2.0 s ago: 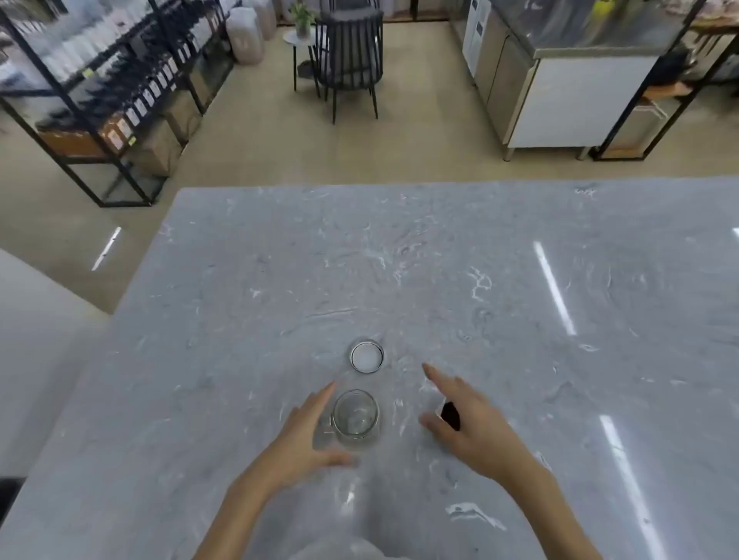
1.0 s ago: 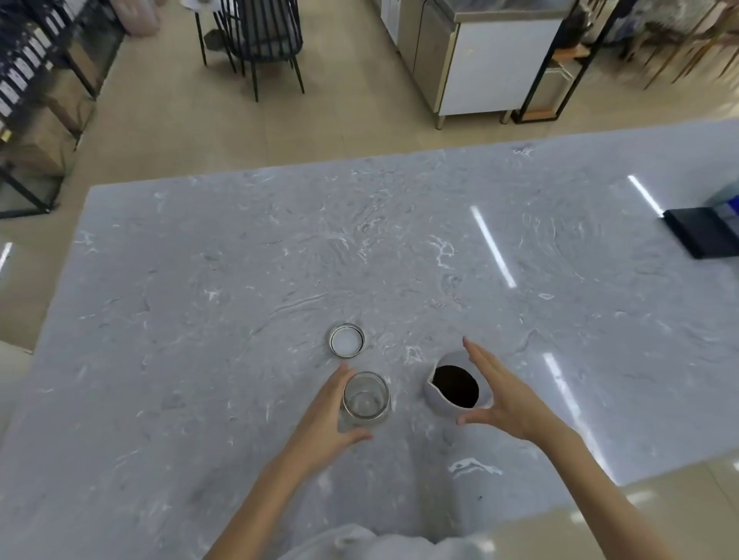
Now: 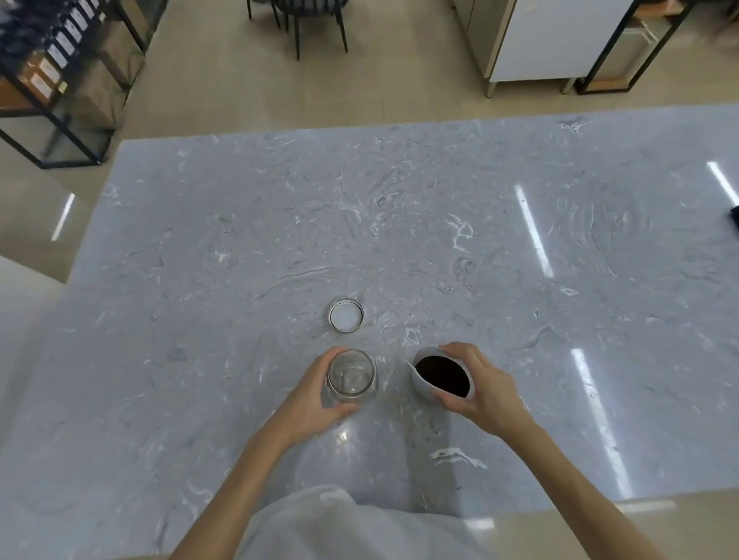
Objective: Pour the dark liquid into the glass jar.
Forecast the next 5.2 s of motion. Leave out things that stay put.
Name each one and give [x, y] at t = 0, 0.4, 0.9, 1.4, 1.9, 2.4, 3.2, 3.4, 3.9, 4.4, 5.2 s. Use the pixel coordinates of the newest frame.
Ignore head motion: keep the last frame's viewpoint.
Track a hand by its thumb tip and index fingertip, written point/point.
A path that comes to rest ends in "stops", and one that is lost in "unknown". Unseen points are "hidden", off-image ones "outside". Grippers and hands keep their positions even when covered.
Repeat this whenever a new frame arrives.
glass jar with handle: [351, 378] [350, 377] [346, 379] [334, 383] [337, 384] [354, 375] [355, 335] [357, 316] [351, 312] [351, 312] [341, 312]
clear plastic measuring cup: [442, 375] [437, 377] [431, 380] [368, 376] [345, 371] [366, 363] [359, 309] [361, 284] [352, 273] [348, 270] [346, 263]
left hand: [360, 406]/[348, 349] [361, 405]/[348, 349] [361, 407]/[347, 349] [367, 409]/[352, 348] [378, 402]/[365, 348] [393, 393]/[377, 340] [409, 347]/[382, 294] [411, 325]/[381, 271] [407, 317]/[376, 268] [406, 317]/[376, 265] [400, 315]/[370, 263]
right hand: [432, 392]/[440, 350] [428, 395]/[443, 354] [427, 400]/[446, 351] [394, 385]/[396, 330] [393, 368]/[377, 327] [408, 357]/[394, 324] [409, 303]/[387, 282] [408, 282]/[386, 261] [404, 274]/[382, 252] [393, 266]/[383, 256] [389, 254]/[385, 253]

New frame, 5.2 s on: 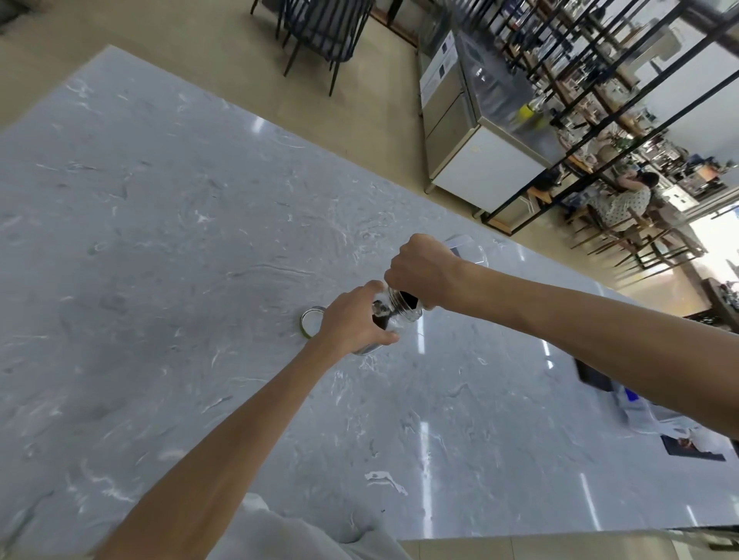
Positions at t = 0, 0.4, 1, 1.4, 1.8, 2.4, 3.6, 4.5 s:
glass jar with handle: [383, 314] [396, 310] [406, 308] [411, 307] [406, 310] [405, 305] [410, 293] [402, 300]
clear plastic measuring cup: [433, 275] [438, 272] [453, 262] [460, 266] [452, 271] [455, 259] [457, 253] [452, 261]
left hand: [401, 335]/[382, 284] [411, 330]/[392, 280] [422, 327]/[402, 279] [427, 330]/[407, 284] [419, 334]/[400, 288] [416, 326]/[395, 282] [420, 319]/[400, 277] [413, 324]/[394, 281]
right hand: [419, 282]/[414, 280] [432, 288]/[424, 276] [447, 293]/[435, 272] [453, 297]/[440, 275] [444, 297]/[434, 274] [438, 281]/[428, 267] [445, 279]/[426, 249] [445, 289]/[421, 256]

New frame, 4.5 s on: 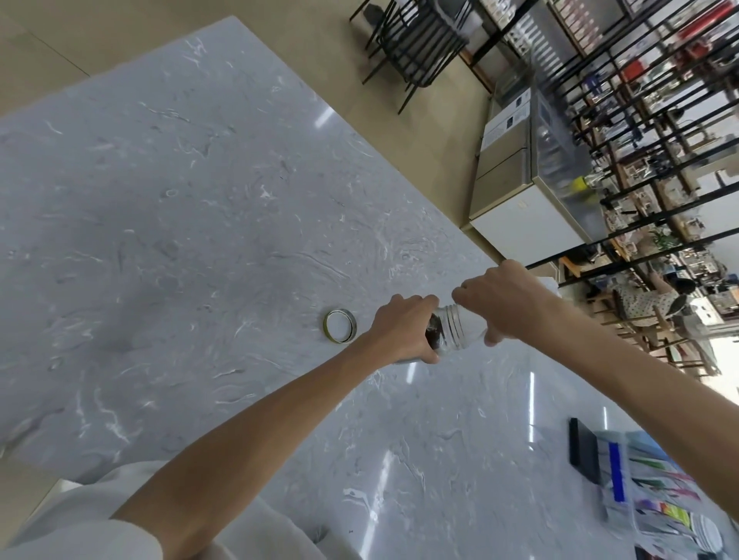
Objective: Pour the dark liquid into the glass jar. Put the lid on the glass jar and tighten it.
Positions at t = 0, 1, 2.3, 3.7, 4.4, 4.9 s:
glass jar with handle: [435, 330] [422, 329] [345, 347] [332, 375] stops
clear plastic measuring cup: [499, 309] [497, 306] [450, 386] [427, 417] stops
left hand: [441, 357]/[432, 309] [430, 356]/[420, 307] [337, 380]/[351, 318] [330, 405]/[341, 353] [312, 407]/[337, 353] [343, 343]/[341, 306]
right hand: [484, 333]/[469, 295] [475, 330]/[463, 287] [398, 398]/[432, 339] [385, 428]/[415, 375] [392, 434]/[424, 380] [471, 362]/[456, 342]

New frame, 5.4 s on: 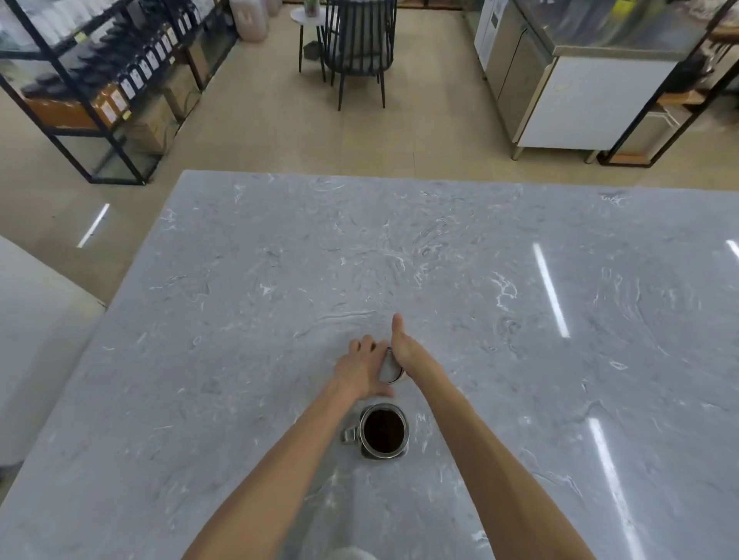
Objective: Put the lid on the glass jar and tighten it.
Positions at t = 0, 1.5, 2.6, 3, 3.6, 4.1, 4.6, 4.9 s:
gold metal jar lid: [389, 366] [443, 454] [385, 435] [380, 425] [382, 437] [384, 428] [387, 435] [381, 438]
left hand: [391, 392]/[385, 348] [361, 467]/[342, 401] [394, 472]/[392, 407] [394, 466]/[397, 420] [392, 472]/[394, 409] [393, 470]/[396, 407] [391, 469]/[397, 405] [383, 456]/[395, 429]
right hand: [396, 314]/[393, 343] [419, 487]/[445, 428] [396, 450]/[353, 411] [363, 446]/[388, 401] [381, 469]/[357, 404] [367, 456]/[381, 400] [371, 426]/[378, 372] [364, 440]/[363, 427]

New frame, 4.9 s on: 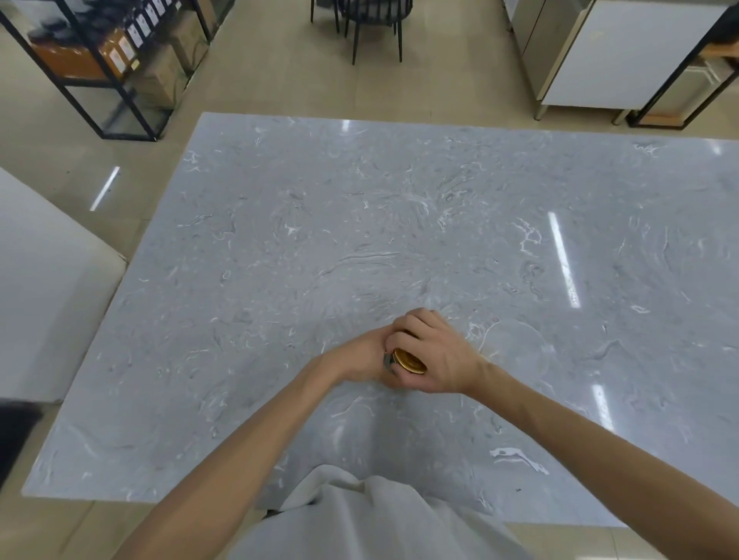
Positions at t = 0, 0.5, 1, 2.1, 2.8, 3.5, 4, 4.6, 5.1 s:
glass jar with handle: [402, 365] hidden hidden hidden hidden [406, 379] [400, 373] [371, 260] [374, 263]
gold metal jar lid: [410, 358] [400, 364] [408, 369] [401, 375] [395, 374] [412, 366] [402, 364] [372, 241] [372, 242]
left hand: [410, 376]/[422, 352] [399, 372]/[406, 350] [414, 373]/[419, 350] [411, 369]/[410, 357] [404, 372]/[394, 357] [404, 404]/[382, 352] [407, 398]/[381, 350] [367, 282]/[364, 244] [438, 365]/[437, 348]
right hand: [394, 358]/[393, 347] [385, 360]/[383, 351] [388, 353]/[388, 354] [387, 354]/[385, 354] [387, 350]/[383, 351] [420, 391]/[406, 338] [411, 391]/[446, 359] [379, 261]/[393, 241] [580, 342]/[581, 323]

